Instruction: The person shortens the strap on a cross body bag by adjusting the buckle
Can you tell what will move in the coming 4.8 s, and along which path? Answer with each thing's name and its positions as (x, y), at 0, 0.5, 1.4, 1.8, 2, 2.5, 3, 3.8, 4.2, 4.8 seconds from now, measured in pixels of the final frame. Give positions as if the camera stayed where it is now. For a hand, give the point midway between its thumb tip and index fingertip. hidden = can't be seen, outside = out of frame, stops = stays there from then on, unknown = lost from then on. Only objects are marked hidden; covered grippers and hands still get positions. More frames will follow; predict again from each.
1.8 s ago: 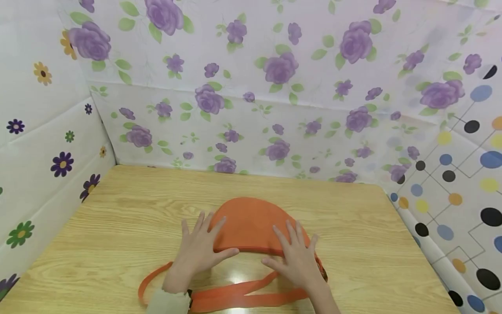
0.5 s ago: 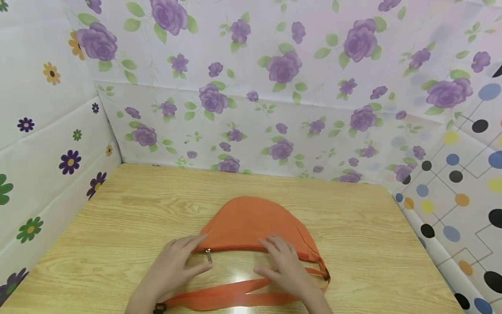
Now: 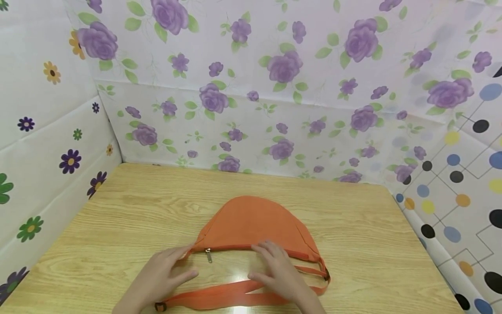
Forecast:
left hand: (196, 255) (190, 267) (174, 294) (166, 304) (163, 306) (174, 298) (191, 290) (217, 278) (225, 269) (232, 262)
right hand: (247, 257) (245, 264) (243, 278) (244, 283) (246, 282) (246, 284) (241, 281) (235, 270) (234, 266) (240, 261)

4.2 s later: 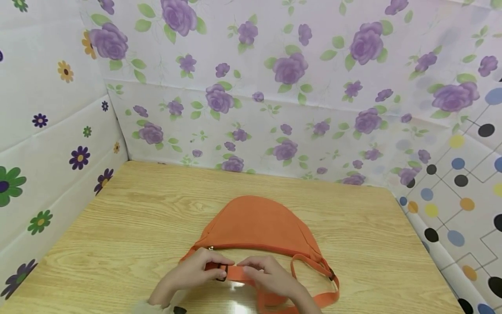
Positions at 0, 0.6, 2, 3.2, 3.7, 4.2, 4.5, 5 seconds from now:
left hand: (229, 266) (235, 260) (244, 255) (246, 257) (247, 253) (247, 255) (249, 256) (251, 257)
right hand: (237, 264) (243, 259) (250, 255) (258, 255) (258, 257) (254, 256) stops

